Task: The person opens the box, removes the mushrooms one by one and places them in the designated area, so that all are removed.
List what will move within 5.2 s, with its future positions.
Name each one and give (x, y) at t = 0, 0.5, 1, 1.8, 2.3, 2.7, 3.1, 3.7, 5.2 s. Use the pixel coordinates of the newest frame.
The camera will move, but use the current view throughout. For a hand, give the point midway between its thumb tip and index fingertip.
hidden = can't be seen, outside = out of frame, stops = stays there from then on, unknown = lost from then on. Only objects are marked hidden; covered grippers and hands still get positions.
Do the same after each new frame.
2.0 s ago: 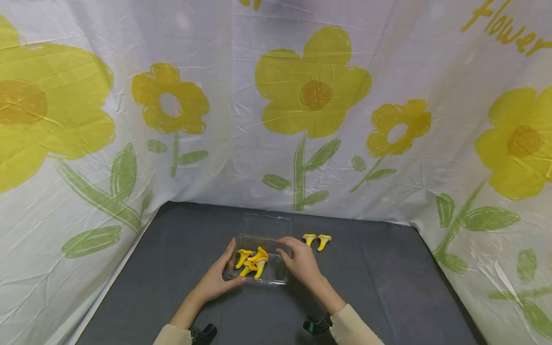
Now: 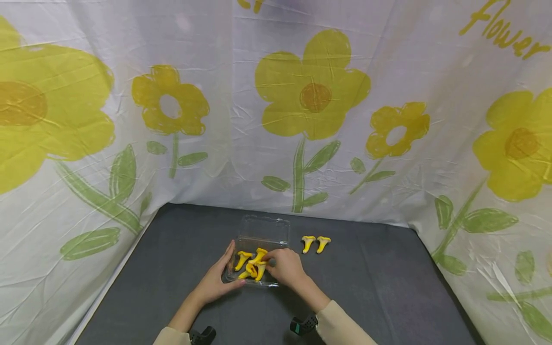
yellow chanterelle mushroom: (261, 269) (261, 269) (261, 268) (267, 258) (278, 255) (290, 251) (305, 251) (326, 251) (338, 243)
right hand: (259, 262) (259, 262) (259, 260) (265, 252) (277, 250) (289, 247) (304, 246) (325, 246) (336, 237)

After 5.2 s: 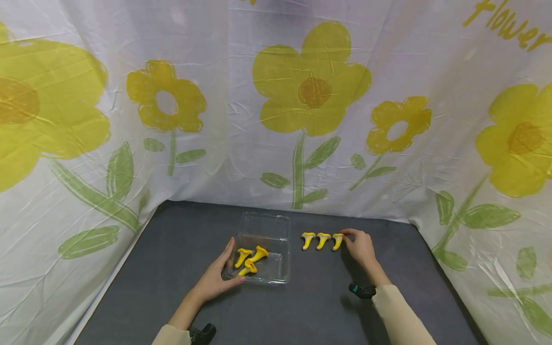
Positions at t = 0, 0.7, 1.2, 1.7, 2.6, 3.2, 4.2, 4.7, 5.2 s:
right hand: (336, 234) (336, 235) (336, 235) (335, 235) (327, 232) (308, 238) (274, 246) (260, 251) (259, 253)

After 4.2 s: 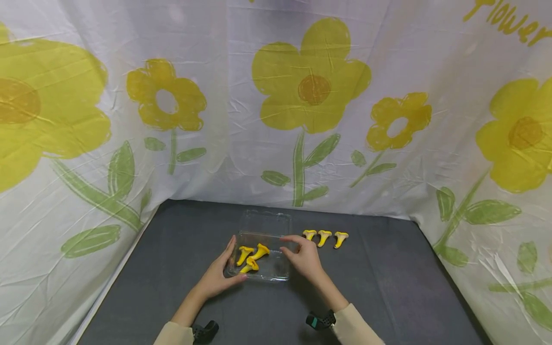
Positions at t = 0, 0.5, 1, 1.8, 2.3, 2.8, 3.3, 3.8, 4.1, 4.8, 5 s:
yellow chanterelle mushroom: (261, 251) (261, 251) (261, 251) (262, 251) (263, 249) (265, 246) (269, 244) (277, 240) (287, 239) (307, 239) (309, 244)
right hand: (275, 243) (262, 248) (260, 251) (260, 247) (262, 245) (264, 243) (269, 240) (277, 237) (288, 236) (309, 237) (310, 240)

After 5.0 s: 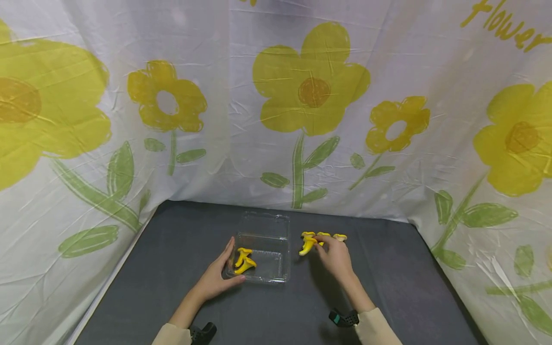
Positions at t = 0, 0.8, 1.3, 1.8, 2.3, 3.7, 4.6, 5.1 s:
right hand: (309, 242) (305, 250) (305, 249) (305, 248) (307, 248) (284, 241) (257, 252) (250, 262)

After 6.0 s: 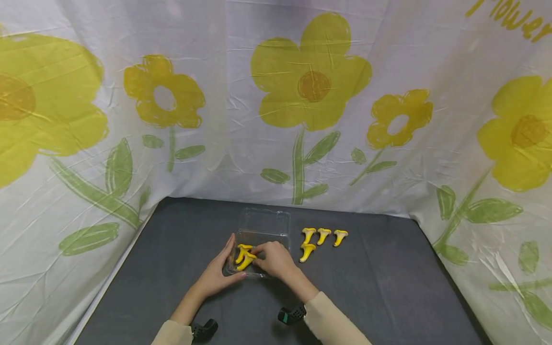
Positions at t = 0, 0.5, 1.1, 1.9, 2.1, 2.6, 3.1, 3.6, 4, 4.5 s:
yellow chanterelle mushroom: (247, 261) (248, 259) (253, 251) (263, 245) (268, 245) (284, 241) (300, 242) (317, 247) (323, 250) (323, 252)
right hand: (247, 257) (247, 254) (253, 246) (263, 241) (267, 241) (284, 239) (301, 239) (317, 244) (322, 246) (322, 247)

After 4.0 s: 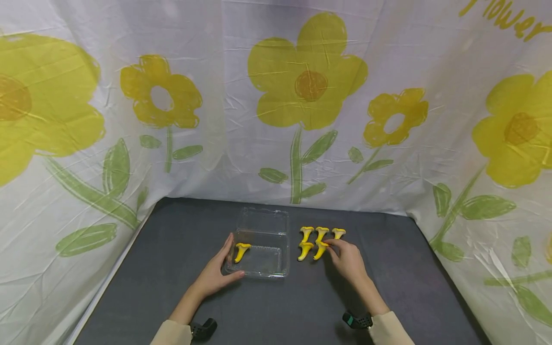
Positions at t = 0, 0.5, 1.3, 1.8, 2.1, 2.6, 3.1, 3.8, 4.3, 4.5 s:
right hand: (320, 245) (320, 246) (318, 244) (318, 243) (318, 243) (310, 243) (291, 244) (267, 243) (257, 241) (255, 240)

